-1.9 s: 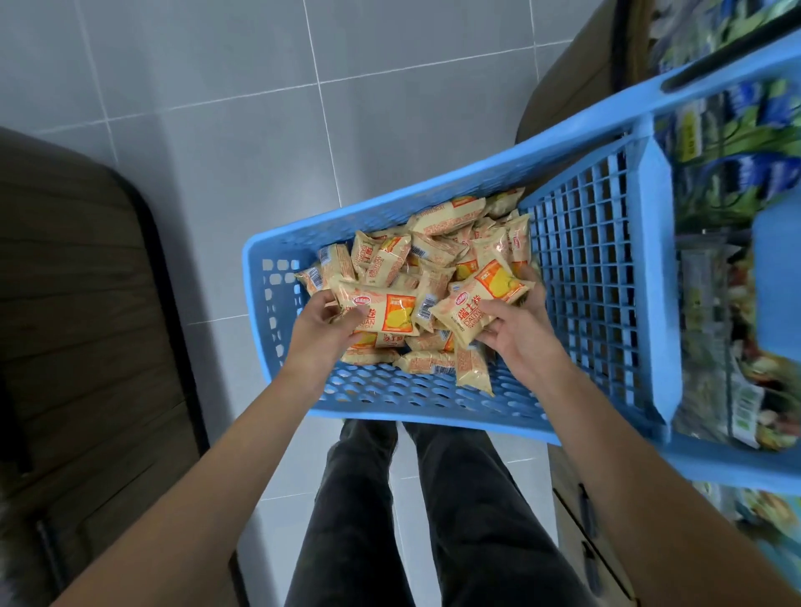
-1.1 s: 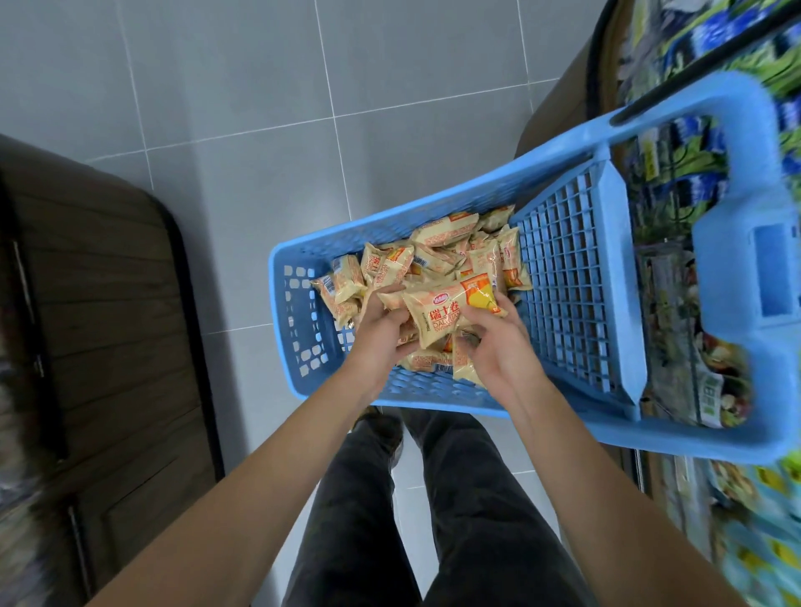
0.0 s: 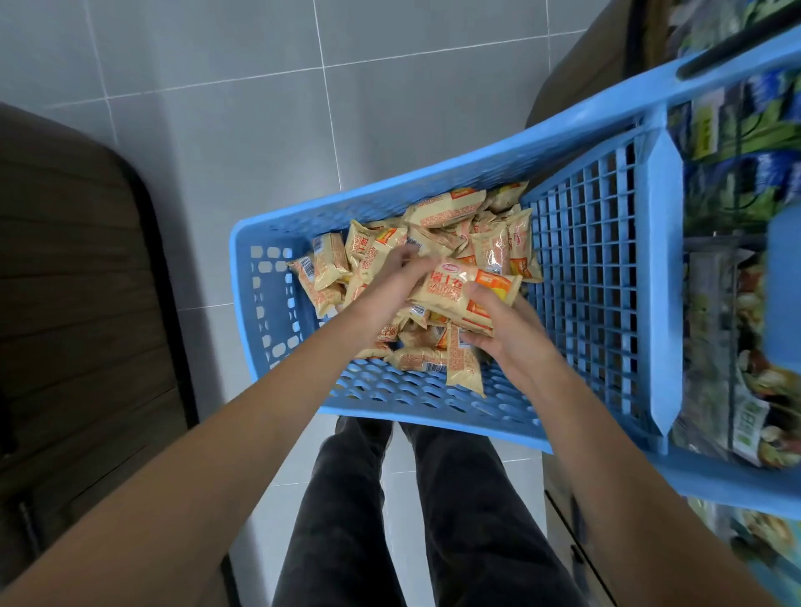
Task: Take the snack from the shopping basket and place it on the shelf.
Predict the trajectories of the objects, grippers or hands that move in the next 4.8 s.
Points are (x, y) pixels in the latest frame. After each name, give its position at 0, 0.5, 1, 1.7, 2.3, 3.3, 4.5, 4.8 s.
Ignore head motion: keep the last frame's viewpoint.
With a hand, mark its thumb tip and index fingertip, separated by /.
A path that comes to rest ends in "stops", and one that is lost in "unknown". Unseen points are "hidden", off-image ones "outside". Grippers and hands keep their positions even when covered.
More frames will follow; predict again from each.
tan Swiss roll packet: (466, 293) (519, 283) (529, 333) outside hidden hidden hidden hidden
tan Swiss roll packet: (446, 208) (449, 215) (398, 302) outside outside hidden outside hidden
left hand: (437, 258)/(424, 249) (431, 226)/(426, 229) (372, 309)/(372, 297) outside unknown
right hand: (462, 286)/(462, 279) (521, 277)/(528, 281) (526, 319)/(532, 316) outside outside unknown

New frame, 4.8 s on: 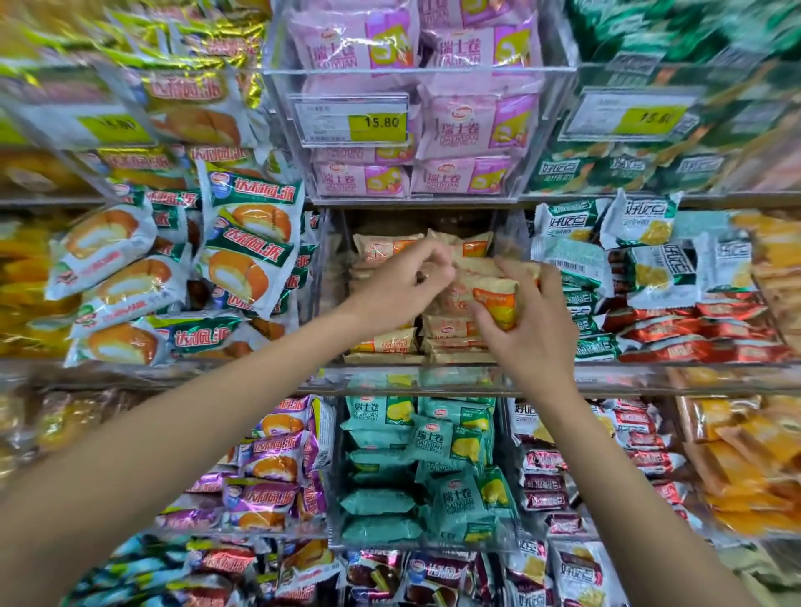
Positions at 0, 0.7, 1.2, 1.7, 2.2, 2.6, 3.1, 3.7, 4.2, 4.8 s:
tan Swiss roll packet: (486, 295) (411, 274) (395, 273) (396, 276) (368, 304) hidden hidden hidden hidden hidden
left hand: (457, 271)/(455, 268) (411, 292)/(404, 249) (380, 281)/(391, 239) (383, 279)/(387, 264) (398, 373)/(406, 342) outside outside unknown
right hand: (471, 299)/(493, 256) (467, 317)/(476, 329) (470, 322)/(475, 336) (472, 325)/(474, 336) (475, 417)/(477, 371) outside outside outside outside outside

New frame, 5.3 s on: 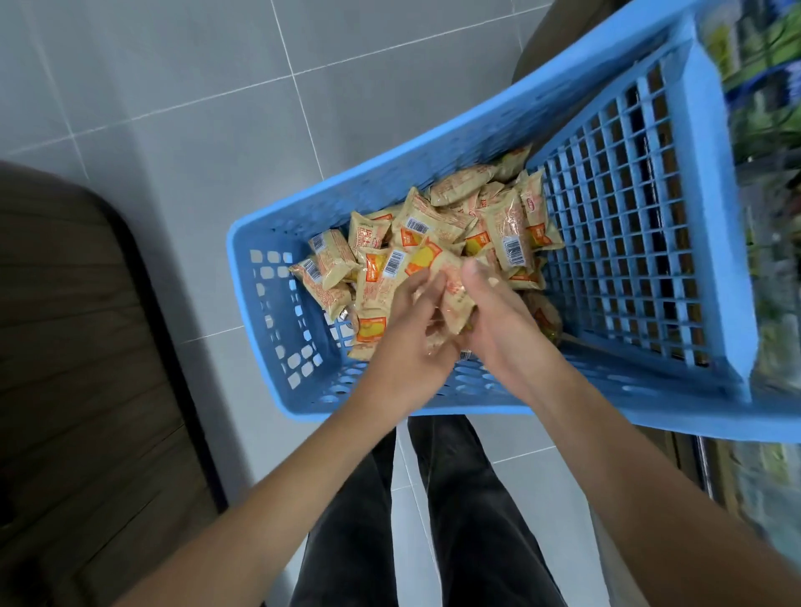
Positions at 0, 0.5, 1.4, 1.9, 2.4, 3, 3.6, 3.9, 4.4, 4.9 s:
tan Swiss roll packet: (448, 285) (498, 284) (488, 285) (487, 288) (494, 291) (533, 275) (511, 286) (555, 315) outside hidden
tan Swiss roll packet: (368, 233) (368, 233) (368, 233) (370, 231) (372, 232) (517, 308) (495, 318) (528, 354) outside outside
tan Swiss roll packet: (332, 257) (332, 257) (332, 257) (332, 257) (332, 257) (332, 257) (344, 242) (388, 261) outside hidden
left hand: (459, 332)/(456, 274) (417, 271)/(421, 251) (484, 298)/(485, 294) (372, 242)/(352, 232) (363, 236)/(353, 237) (378, 289)/(383, 272) (343, 247)/(331, 239) (352, 258)/(357, 256) outside unknown
right hand: (458, 264)/(435, 264) (498, 283)/(498, 271) (491, 299)/(492, 287) (490, 287)/(495, 277) (501, 289)/(497, 279) (540, 278)/(532, 281) (516, 286)/(513, 280) (560, 313)/(551, 302) outside outside

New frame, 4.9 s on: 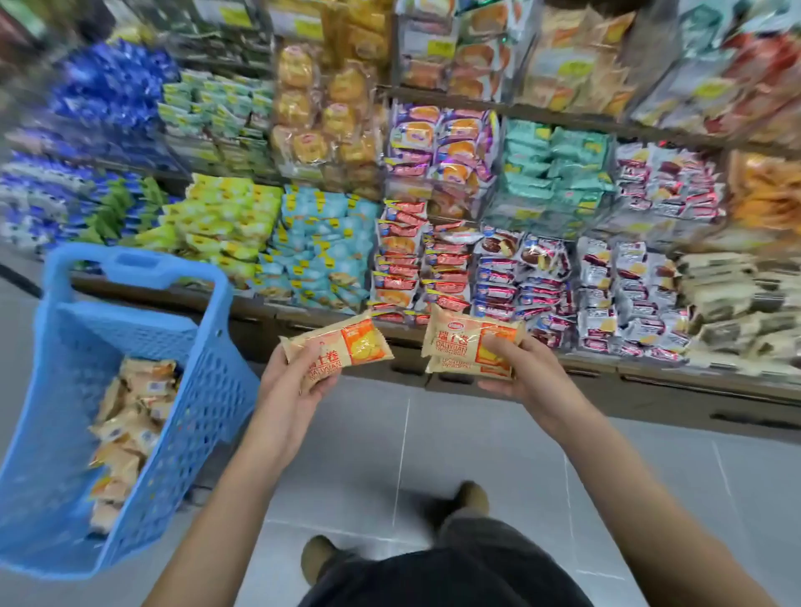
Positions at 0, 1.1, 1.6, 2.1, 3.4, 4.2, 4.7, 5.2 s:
tan Swiss roll packet: (473, 339) (687, 71) (662, 6) (564, 38) (543, 82) (547, 80) (547, 80) hidden
tan Swiss roll packet: (467, 365) (706, 59) outside hidden hidden hidden hidden hidden
tan Swiss roll packet: (337, 347) outside (583, 23) hidden hidden hidden hidden hidden
left hand: (315, 344)/(315, 337) outside (563, 23)/(570, 21) (555, 25)/(566, 36) (559, 52)/(566, 34) (563, 51)/(568, 34) (576, 110)/(579, 106) (420, 447)/(425, 448)
right hand: (481, 337)/(478, 333) (717, 49)/(714, 51) outside (585, 22)/(585, 10) (572, 49)/(572, 35) (611, 14)/(599, 15) (633, 109)/(628, 109) (522, 387)/(525, 396)

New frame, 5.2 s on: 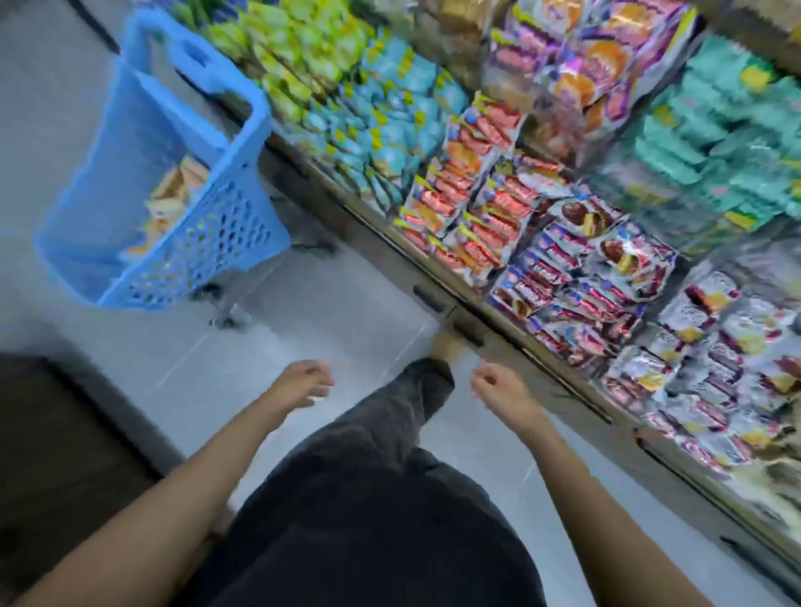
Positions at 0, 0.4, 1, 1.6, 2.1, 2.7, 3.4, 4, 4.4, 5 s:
tan Swiss roll packet: hidden hidden hidden hidden (133, 243) (148, 230) (168, 208) (158, 207) hidden hidden
tan Swiss roll packet: hidden hidden hidden hidden hidden hidden (148, 240) (116, 216) (138, 207) (193, 187)
left hand: (330, 376)/(333, 379) (169, 472)/(184, 470) (15, 291)/(26, 293) (163, 243)/(150, 239) (119, 249)/(127, 251) (128, 234)/(131, 235) (164, 237)/(155, 238) (103, 231)/(99, 224) (127, 210)/(128, 204) (193, 228)/(174, 229)
right hand: (473, 383)/(470, 393) (362, 406)/(357, 413) (151, 245)/(146, 247) (155, 218)/(157, 226) (150, 220)/(145, 226) (144, 226)/(146, 220) (168, 205)/(165, 197) (155, 208)/(151, 201) (115, 194)/(140, 210) (178, 182)/(200, 185)

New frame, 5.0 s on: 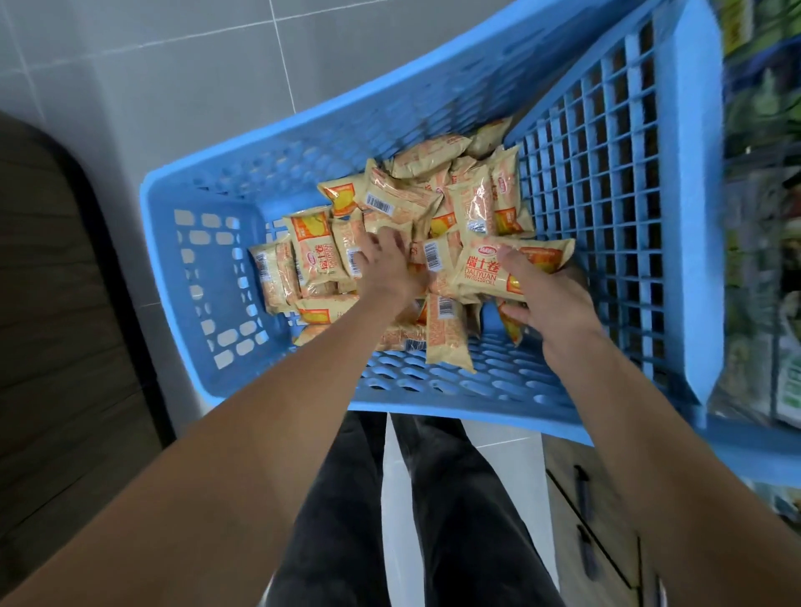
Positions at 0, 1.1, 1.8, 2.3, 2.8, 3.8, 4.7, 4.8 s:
tan Swiss roll packet: (511, 267) outside outside hidden hidden hidden hidden hidden
tan Swiss roll packet: (390, 235) (333, 592) hidden outside hidden hidden hidden hidden
left hand: (428, 272)/(394, 237) outside/(310, 491) unknown
right hand: (498, 244)/(518, 260) outside outside unknown

